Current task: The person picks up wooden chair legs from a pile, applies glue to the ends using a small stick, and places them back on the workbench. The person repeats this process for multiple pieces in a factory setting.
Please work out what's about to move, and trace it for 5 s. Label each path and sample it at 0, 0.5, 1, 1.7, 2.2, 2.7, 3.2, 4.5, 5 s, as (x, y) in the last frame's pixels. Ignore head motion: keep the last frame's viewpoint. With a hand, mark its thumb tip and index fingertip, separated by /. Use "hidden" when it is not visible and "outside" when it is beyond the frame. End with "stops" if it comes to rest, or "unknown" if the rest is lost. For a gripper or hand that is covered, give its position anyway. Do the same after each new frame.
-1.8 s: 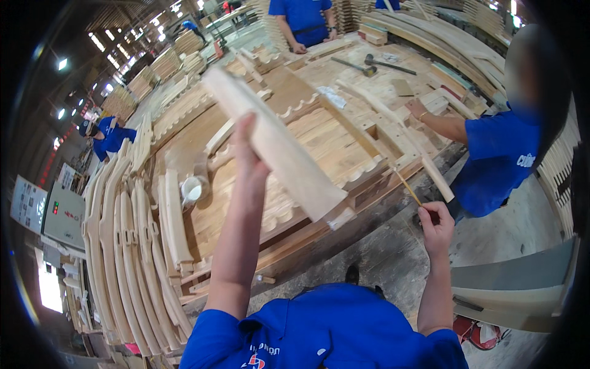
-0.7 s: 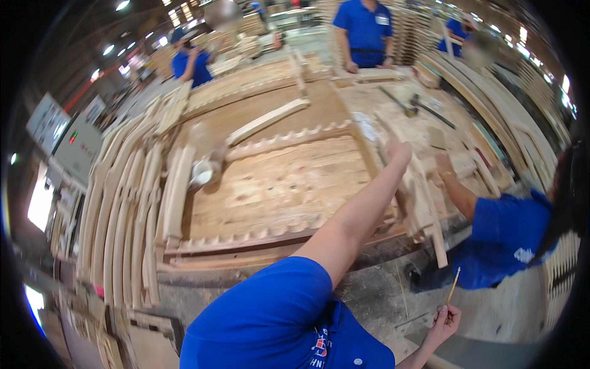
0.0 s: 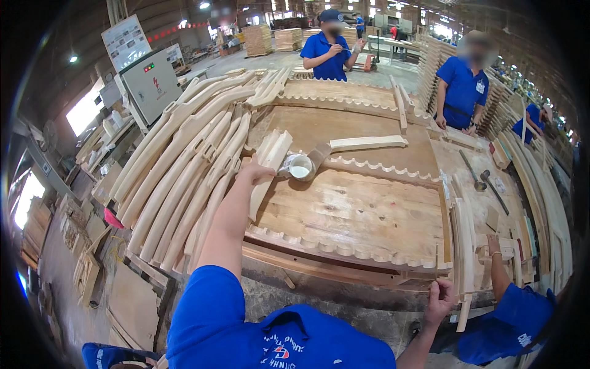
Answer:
thin wooden glue stick: (437, 268) (444, 289) (444, 221) (432, 214) (467, 225) (450, 194) (312, 151) (316, 167) (270, 164)
bundle of short wooden rails: (265, 172) (274, 152) (384, 215) (388, 219) (380, 217) (350, 143) (178, 208) (152, 196) (163, 193)
left hand: (271, 176)/(248, 151) (267, 161)/(258, 132) (366, 233)/(386, 204) (302, 188)/(305, 191) (373, 234)/(389, 199) (319, 167)/(292, 136) (137, 211)/(148, 207) (126, 198)/(127, 205) (134, 186)/(132, 198)
right hand: (434, 285)/(436, 283) (440, 295)/(442, 293) (448, 217)/(441, 226) (431, 204)/(426, 216) (464, 229)/(455, 231) (447, 201)/(441, 203) (321, 158)/(322, 157) (321, 171)/(321, 170) (289, 166)/(294, 167)

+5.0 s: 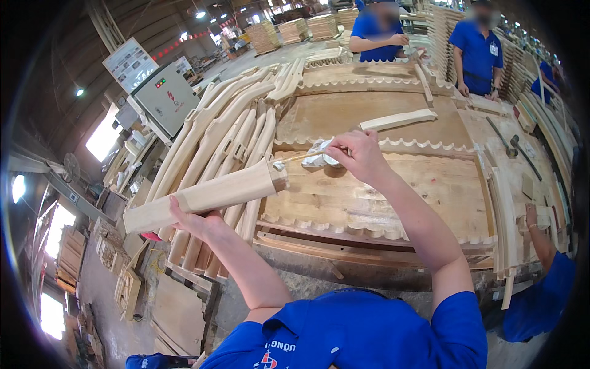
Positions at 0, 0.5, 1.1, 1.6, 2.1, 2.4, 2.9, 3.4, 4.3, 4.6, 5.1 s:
thin wooden glue stick: (310, 155) (313, 170) (313, 167) (316, 171) (328, 181) (349, 148) (351, 157) (352, 155) (326, 215) (324, 215) (338, 227)
bundle of short wooden rails: (205, 197) (207, 198) (213, 193) (217, 191) (212, 196) (212, 212) (208, 217) (201, 222) (208, 231) (206, 230) (211, 228)
left hand: (172, 196)/(171, 208) (171, 195)/(167, 207) (170, 193)/(173, 196) (170, 192)/(174, 194) (168, 202)/(173, 194) (174, 207)/(182, 202) (170, 220)/(180, 214) (176, 248)/(169, 197) (175, 251)/(166, 211) (172, 254)/(162, 213) (181, 259)/(167, 206)
right hand: (329, 154)/(334, 154) (333, 167)/(339, 167) (328, 166)/(335, 165) (334, 169)/(341, 169) (349, 178)/(356, 178) (357, 144)/(358, 145) (361, 157)/(365, 157) (364, 156)/(366, 155) (349, 213)/(350, 215) (350, 216)/(352, 216) (358, 228)/(360, 227)

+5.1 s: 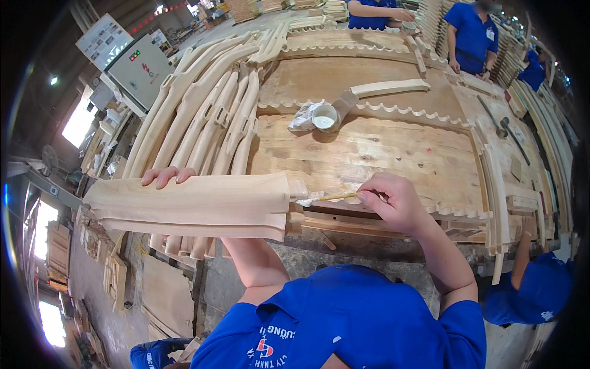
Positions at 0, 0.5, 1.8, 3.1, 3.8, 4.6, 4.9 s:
thin wooden glue stick: (339, 196) (334, 200) (392, 173) (375, 129) (368, 130) (363, 143) (359, 143)
bundle of short wooden rails: (194, 205) (198, 201) (142, 140) (210, 149) (212, 149) (212, 154) (211, 158)
left hand: (163, 246)/(142, 184) (168, 248)/(146, 180) (159, 173)/(141, 134) (210, 164)/(231, 156) (201, 166)/(227, 153) (197, 182)/(226, 155) (198, 188)/(222, 158)
right hand: (363, 198)/(363, 196) (359, 202)/(360, 201) (418, 180)/(415, 178) (404, 130)/(410, 131) (395, 134)/(402, 136) (389, 140)/(394, 145) (383, 146)/(390, 147)

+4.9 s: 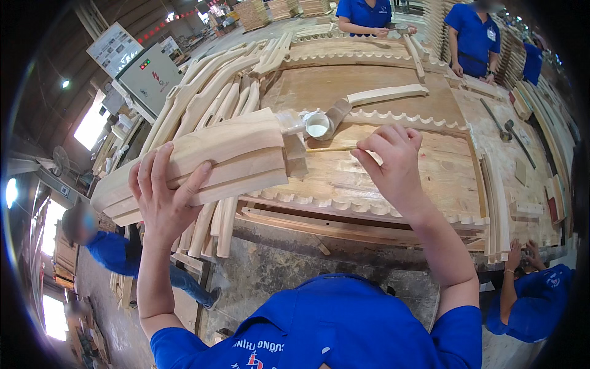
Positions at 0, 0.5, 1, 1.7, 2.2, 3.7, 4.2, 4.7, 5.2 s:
thin wooden glue stick: (334, 149) (346, 169) (333, 122) (335, 131) (332, 131) (339, 226) (331, 225) (325, 226) (345, 230)
bundle of short wooden rails: (200, 164) (202, 173) (248, 257) (261, 285) (268, 286) (276, 290) (271, 286) stops
left hand: (191, 190)/(206, 164) (200, 201)/(211, 163) (246, 276)/(253, 241) (254, 294)/(267, 286) (258, 295)/(272, 285) (254, 306)/(277, 294) (247, 308)/(271, 299) (247, 305)/(270, 300) (249, 303)/(271, 299)
right hand: (358, 152)/(366, 152) (370, 164)/(376, 162) (348, 116)/(349, 116) (347, 139)/(350, 138) (343, 136)/(345, 136) (352, 213)/(363, 207) (340, 216)/(352, 212) (328, 225)/(339, 218) (353, 224)/(361, 218)

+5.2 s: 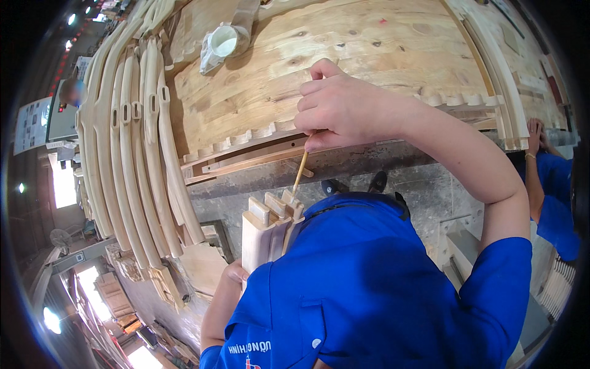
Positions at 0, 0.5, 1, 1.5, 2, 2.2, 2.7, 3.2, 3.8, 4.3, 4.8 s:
thin wooden glue stick: (303, 162) (288, 167) (303, 175) (342, 148) (553, 85) hidden hidden hidden (535, 50) hidden (318, 52)
bundle of short wooden rails: (265, 240) (262, 238) (262, 238) (257, 222) (156, 40) outside (554, 99) (517, 78) stops
left hand: (247, 276)/(271, 254) (248, 273)/(272, 252) (246, 271)/(270, 251) (244, 258)/(266, 235) (87, 72)/(135, 28) unknown
right hand: (311, 150)/(320, 136) (295, 157)/(305, 150) (318, 158)/(328, 155) (374, 125)/(389, 125) (547, 110)/(538, 108) unknown

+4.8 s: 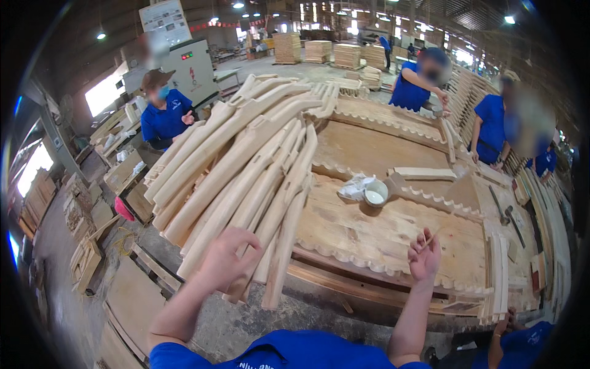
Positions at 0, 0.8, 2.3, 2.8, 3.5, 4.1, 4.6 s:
thin wooden glue stick: (430, 241) (458, 286) (388, 184) (388, 205) (390, 199) (375, 213) (378, 209)
long curved wooden chair leg: (201, 136) (222, 127) (347, 238) (348, 240) (351, 232) stops
left hand: (255, 246)/(254, 242) (211, 149)/(210, 134) (343, 278)/(335, 264) (343, 282)/(335, 257) (341, 291)/(329, 265) stops
right hand: (437, 234)/(428, 228) (459, 284)/(453, 279) (399, 187)/(397, 185) (398, 216)/(395, 220) (401, 209)/(402, 208) (392, 214)/(391, 220) (389, 212)/(393, 212)

